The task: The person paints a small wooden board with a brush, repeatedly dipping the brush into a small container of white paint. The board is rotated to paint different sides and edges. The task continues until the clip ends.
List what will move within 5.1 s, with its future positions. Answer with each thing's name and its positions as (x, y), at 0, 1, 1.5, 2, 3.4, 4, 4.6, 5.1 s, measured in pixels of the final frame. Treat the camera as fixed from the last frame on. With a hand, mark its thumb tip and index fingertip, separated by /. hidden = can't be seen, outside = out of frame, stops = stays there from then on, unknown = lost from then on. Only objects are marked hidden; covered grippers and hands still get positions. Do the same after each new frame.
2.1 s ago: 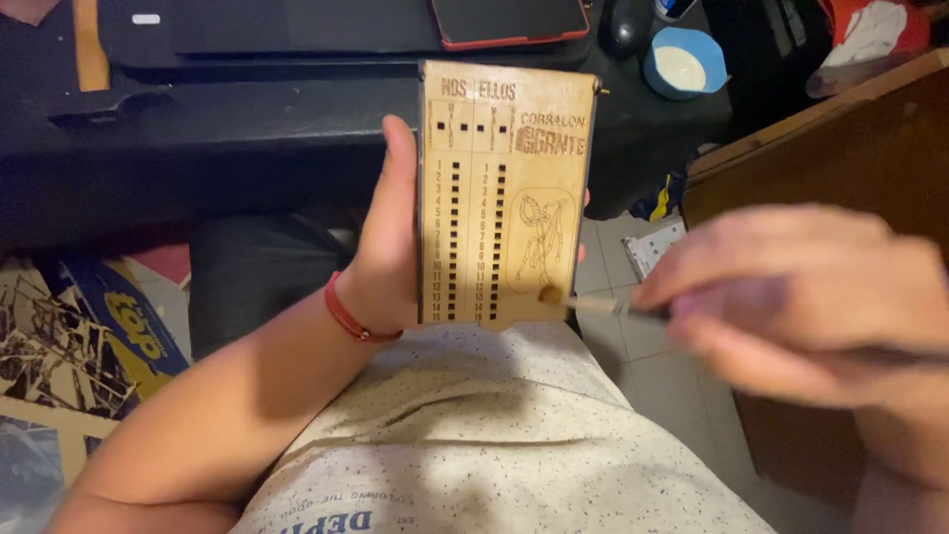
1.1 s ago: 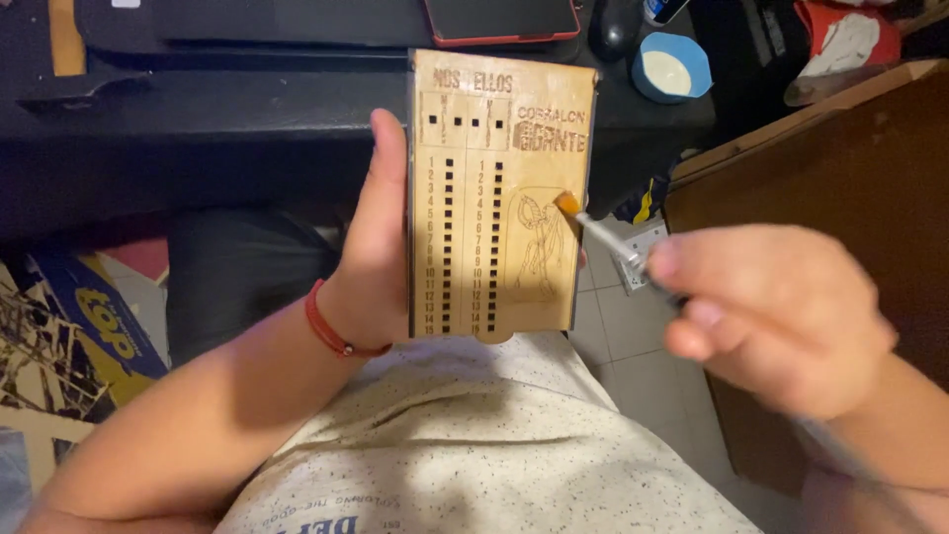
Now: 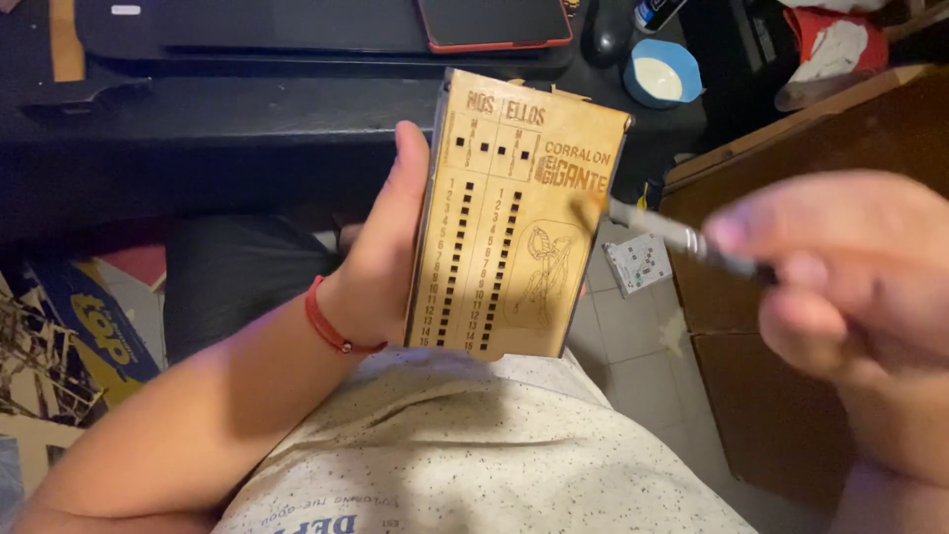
engraved wooden scoreboard box: (512, 217) (418, 198) (431, 204) (444, 210) (454, 196) (458, 199) (459, 195) (469, 193)
black-handled paintbrush: (786, 279) (828, 49) (753, 61) (766, 85) (635, 337) (683, 249) (692, 282) (690, 209)
left hand: (403, 133)/(574, 173) (315, 173)/(442, 137) (335, 186)/(457, 151) (340, 165)/(488, 153) (336, 159)/(509, 159) (335, 156)/(517, 152) (340, 143)/(517, 147) (347, 145)/(525, 145)
right hand: (793, 272)/(723, 228) (780, 49)/(785, 58) (719, 55)/(716, 70) (768, 67)/(748, 73) (604, 349)/(637, 348) (667, 257)/(690, 241) (675, 281)/(703, 287) (691, 199)/(719, 206)

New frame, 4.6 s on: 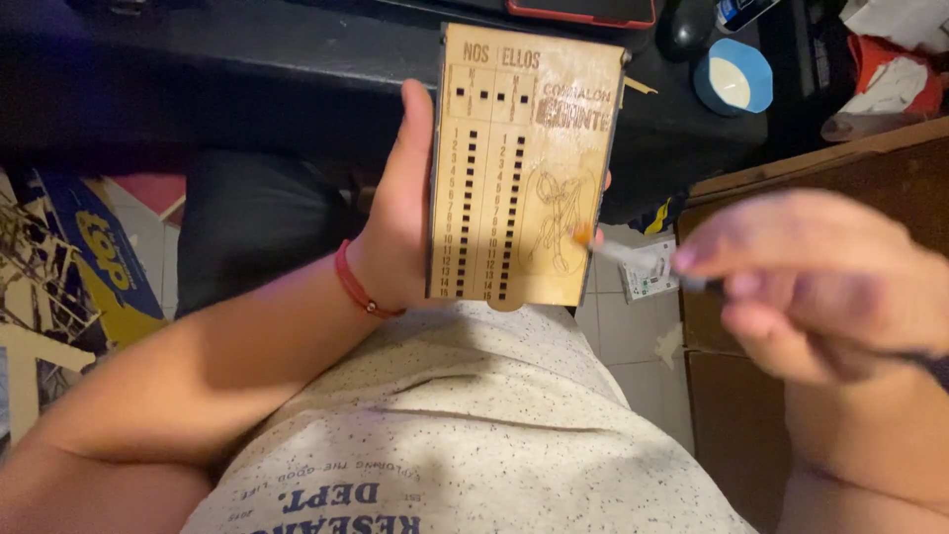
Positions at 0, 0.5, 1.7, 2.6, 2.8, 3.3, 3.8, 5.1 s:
engraved wooden scoreboard box: (522, 168) (531, 168) (534, 172) (530, 157) (532, 159) (536, 154) (534, 152) (545, 170)
black-handled paintbrush: (764, 301) (782, 222) (777, 163) (708, 257) (692, 306) (739, 183) (637, 340) (703, 181)
left hand: (406, 88)/(593, 125) (416, 91)/(596, 125) (415, 97)/(596, 111) (409, 85)/(587, 97) (413, 86)/(598, 100) (415, 87)/(599, 99) (416, 90)/(591, 92) (434, 100)/(602, 108)
right hand: (748, 297)/(771, 308) (788, 211)/(814, 224) (796, 141)/(801, 139) (682, 237)/(704, 245) (662, 298)/(672, 284) (754, 155)/(751, 202) (589, 337)/(606, 318) (679, 199)/(688, 223)

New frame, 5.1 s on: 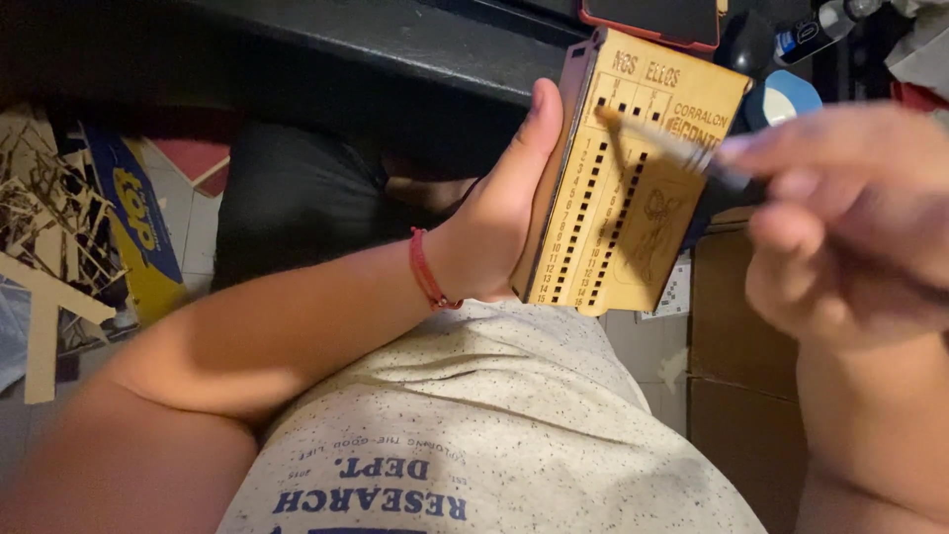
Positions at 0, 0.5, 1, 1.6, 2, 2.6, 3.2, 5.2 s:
engraved wooden scoreboard box: (626, 175) (632, 178) (625, 166) (633, 190) (632, 222) (646, 209) (657, 171) (634, 167)
black-handled paintbrush: (793, 200) (804, 236) (753, 369) (836, 207) (894, 177) (812, 291) (801, 299) (863, 233)
left hand: (539, 94)/(685, 122) (546, 96)/(685, 126) (543, 82)/(614, 81) (547, 101)/(696, 138) (561, 138)/(684, 202) (573, 101)/(721, 176) (581, 70)/(721, 141) (552, 57)/(713, 128)
right hand: (759, 217)/(777, 239) (793, 240)/(848, 239) (694, 362)/(712, 342) (797, 191)/(791, 235) (875, 172)/(908, 156) (774, 264)/(764, 229) (778, 299)/(761, 268) (880, 242)/(791, 205)

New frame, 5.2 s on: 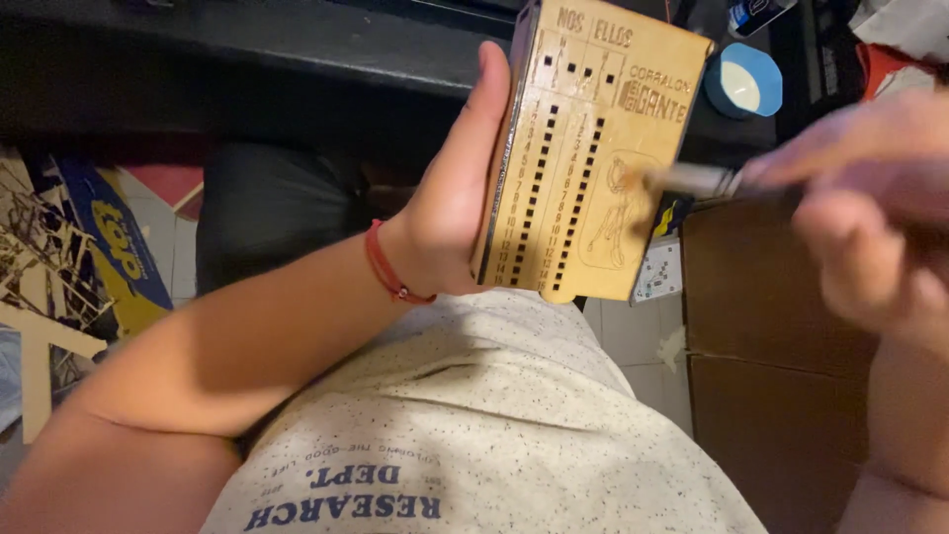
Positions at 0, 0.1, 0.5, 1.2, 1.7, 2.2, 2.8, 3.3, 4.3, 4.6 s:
engraved wooden scoreboard box: (587, 151) (589, 150) (592, 154) (589, 159) (595, 170) (584, 158) (588, 148) (583, 158) stops
black-handled paintbrush: (823, 194) (850, 156) (884, 173) (817, 353) (901, 170) (728, 382) (822, 185) (724, 288) (758, 188) (769, 122)
left hand: (488, 49)/(664, 104) (488, 48)/(663, 95) (497, 49)/(667, 109) (493, 55)/(668, 114) (500, 62)/(680, 134) (490, 57)/(663, 111) (492, 52)/(659, 113) (489, 64)/(662, 97) (496, 61)/(662, 109) (501, 56)/(664, 108)
right hand: (839, 202)/(752, 174) (821, 179)/(796, 130) (868, 173)/(788, 155) (813, 348)/(801, 308) (928, 200)/(843, 192) (721, 394)/(687, 325) (808, 217)/(765, 178) (715, 336)/(695, 313) (737, 254)/(688, 246) (717, 188)/(708, 156)

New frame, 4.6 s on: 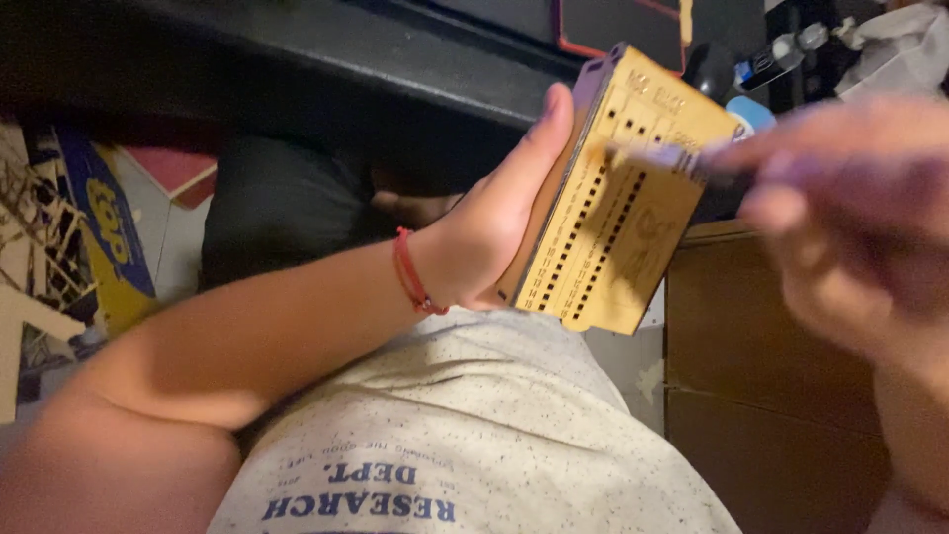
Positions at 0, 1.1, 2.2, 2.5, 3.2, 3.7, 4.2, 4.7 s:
engraved wooden scoreboard box: (617, 193) (603, 211) (590, 184) (585, 183) (586, 196) (587, 183) (542, 122) (541, 123)
black-handled paintbrush: (786, 181) (867, 174) (729, 410) (740, 413) (923, 256) (734, 327) (692, 402) (781, 393)
left hand: (551, 98)/(684, 157) (531, 113)/(668, 189) (519, 78)/(670, 140) (518, 78)/(661, 121) (517, 96)/(659, 178) (511, 89)/(657, 154) (412, 73)/(581, 49) (403, 75)/(588, 51)
right hand: (736, 233)/(729, 205) (849, 208)/(799, 194) (730, 387)/(694, 346) (736, 410)/(689, 345) (948, 272)/(853, 227) (729, 370)/(740, 357) (688, 434)/(709, 407) (775, 406)/(803, 382)

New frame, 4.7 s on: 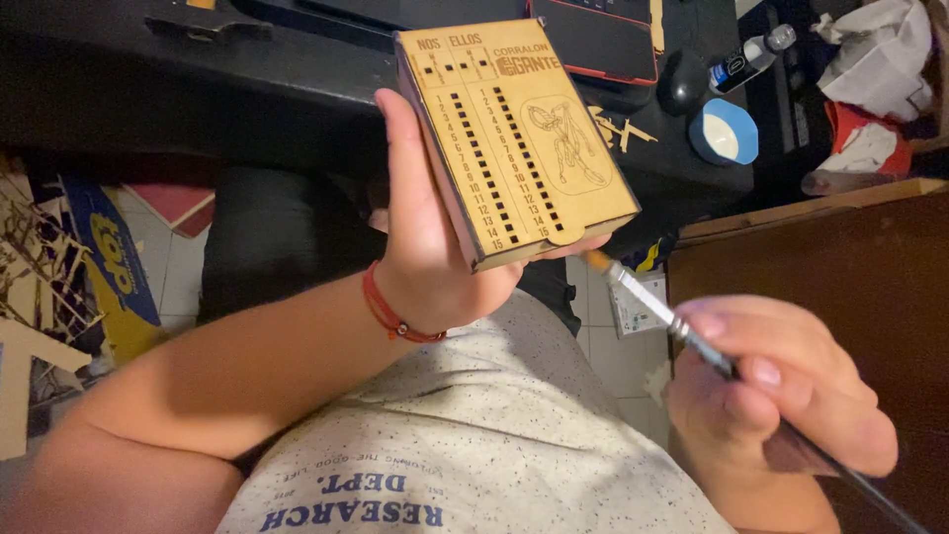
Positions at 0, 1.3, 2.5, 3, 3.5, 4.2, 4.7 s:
engraved wooden scoreboard box: (510, 142) (557, 175) (574, 214) (514, 212) (558, 176) (604, 159) (609, 158)
black-handled paintbrush: (749, 389) (680, 367) (699, 237) (711, 217) (650, 241) (666, 261) (677, 261)
left hand: (374, 108)/(553, 72) (435, 114)/(610, 115) (394, 180)/(526, 157) (439, 145)/(529, 167) (478, 132)/(491, 110) (576, 262)/(530, 115) (577, 290)/(517, 119)
right hand: (742, 402)/(771, 377) (669, 381)/(657, 349) (746, 262)/(655, 222) (732, 227)/(716, 206) (647, 225)/(625, 213) (652, 241)/(652, 215) (633, 257)/(657, 227)

